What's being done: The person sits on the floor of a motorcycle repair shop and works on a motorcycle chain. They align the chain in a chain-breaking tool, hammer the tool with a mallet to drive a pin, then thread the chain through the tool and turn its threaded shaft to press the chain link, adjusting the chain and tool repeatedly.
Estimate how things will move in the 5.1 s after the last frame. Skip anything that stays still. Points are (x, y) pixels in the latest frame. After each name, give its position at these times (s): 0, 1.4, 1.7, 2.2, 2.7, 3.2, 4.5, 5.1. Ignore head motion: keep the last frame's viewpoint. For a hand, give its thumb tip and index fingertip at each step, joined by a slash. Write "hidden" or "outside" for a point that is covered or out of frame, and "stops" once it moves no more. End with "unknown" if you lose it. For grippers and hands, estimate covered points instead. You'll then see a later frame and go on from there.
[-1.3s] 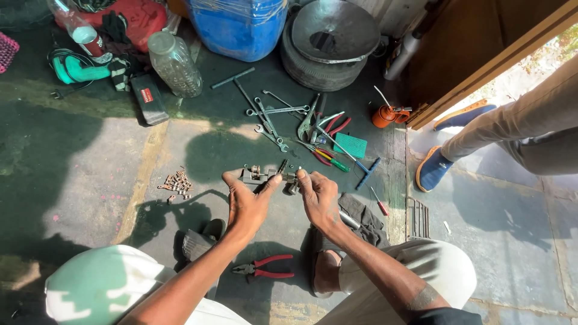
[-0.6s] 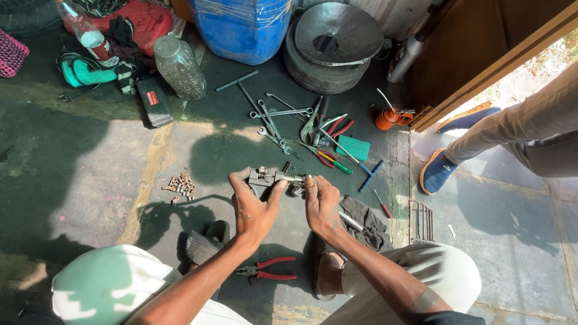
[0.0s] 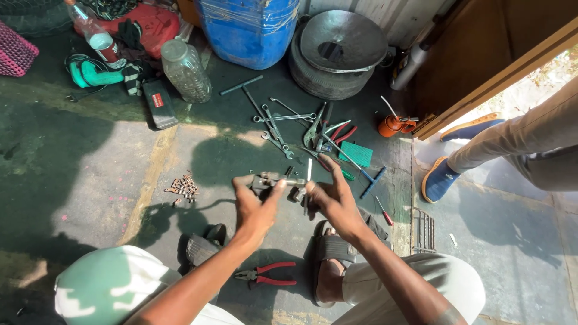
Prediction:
metal chain breaker tool: (282, 182) (287, 200) (281, 185) (269, 181) (278, 191) (280, 192) (282, 198) (280, 193)
motorcycle chain: (267, 178) (272, 190) (265, 177) (258, 212) (269, 181) (271, 183) (275, 187) (271, 183)
left hand: (285, 183)/(258, 177) (290, 206)/(263, 194) (288, 195)/(255, 177) (271, 184)/(241, 177) (280, 195)/(253, 185) (282, 198)/(257, 186) (283, 203)/(258, 188) (288, 203)/(258, 185)
right hand: (309, 187)/(310, 165) (309, 203)/(320, 198) (310, 204)/(317, 195) (286, 210)/(293, 166) (296, 220)/(301, 188) (298, 220)/(305, 221) (299, 230)/(304, 216) (304, 215)/(311, 184)

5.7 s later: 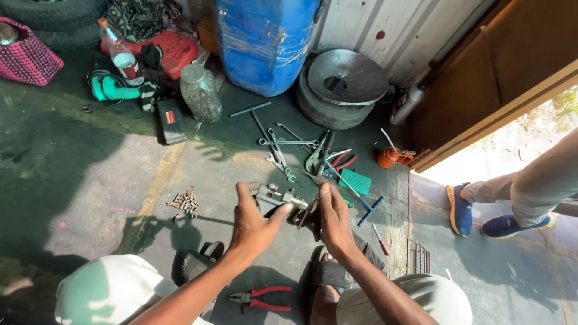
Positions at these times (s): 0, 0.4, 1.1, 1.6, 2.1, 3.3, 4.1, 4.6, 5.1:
metal chain breaker tool: (282, 199) (277, 198) (286, 215) (284, 198) (280, 196) (283, 206) (283, 206) (282, 206) (287, 206)
motorcycle chain: (273, 190) (261, 229) (277, 200) (276, 187) (267, 187) (272, 197) stops
left hand: (287, 206)/(255, 186) (280, 203)/(253, 193) (295, 227)/(270, 207) (292, 209)/(263, 185) (286, 204)/(256, 185) (287, 209)/(262, 199) (288, 214)/(262, 200) (287, 213)/(261, 199) (295, 217)/(264, 197)
right hand: (325, 190)/(319, 191) (301, 245)/(300, 194) (323, 214)/(322, 217) (327, 203)/(315, 206) (321, 192)/(299, 210) (305, 236)/(311, 201) (306, 234)/(314, 193) (307, 249)/(313, 201) (310, 247)/(320, 199)

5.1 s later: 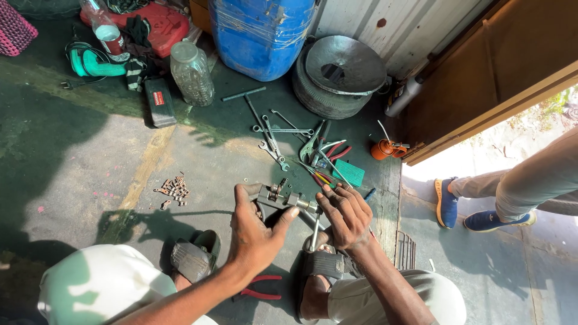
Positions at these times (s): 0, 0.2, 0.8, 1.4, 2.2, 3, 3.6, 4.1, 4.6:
metal chain breaker tool: (287, 199) (289, 198) (274, 185) (278, 193) (280, 207) (285, 209) (277, 193) (294, 203) (326, 279)
motorcycle chain: (275, 190) (277, 188) (262, 180) (279, 181) (269, 196) (274, 201) (266, 185) (280, 192) (263, 232)
left hand: (296, 210)/(265, 189) (298, 210)/(266, 187) (282, 193)/(252, 175) (282, 200)/(252, 188) (286, 218)/(256, 198) (295, 220)/(264, 202) (285, 200)/(255, 179) (304, 217)/(282, 189) (322, 283)/(315, 261)
right hand: (309, 240)/(321, 193) (312, 238)/(323, 194) (301, 199)/(315, 165) (301, 213)/(311, 186) (313, 217)/(315, 213) (322, 214)/(308, 205) (312, 191)/(302, 213) (331, 213)/(312, 209) (323, 248)/(341, 240)

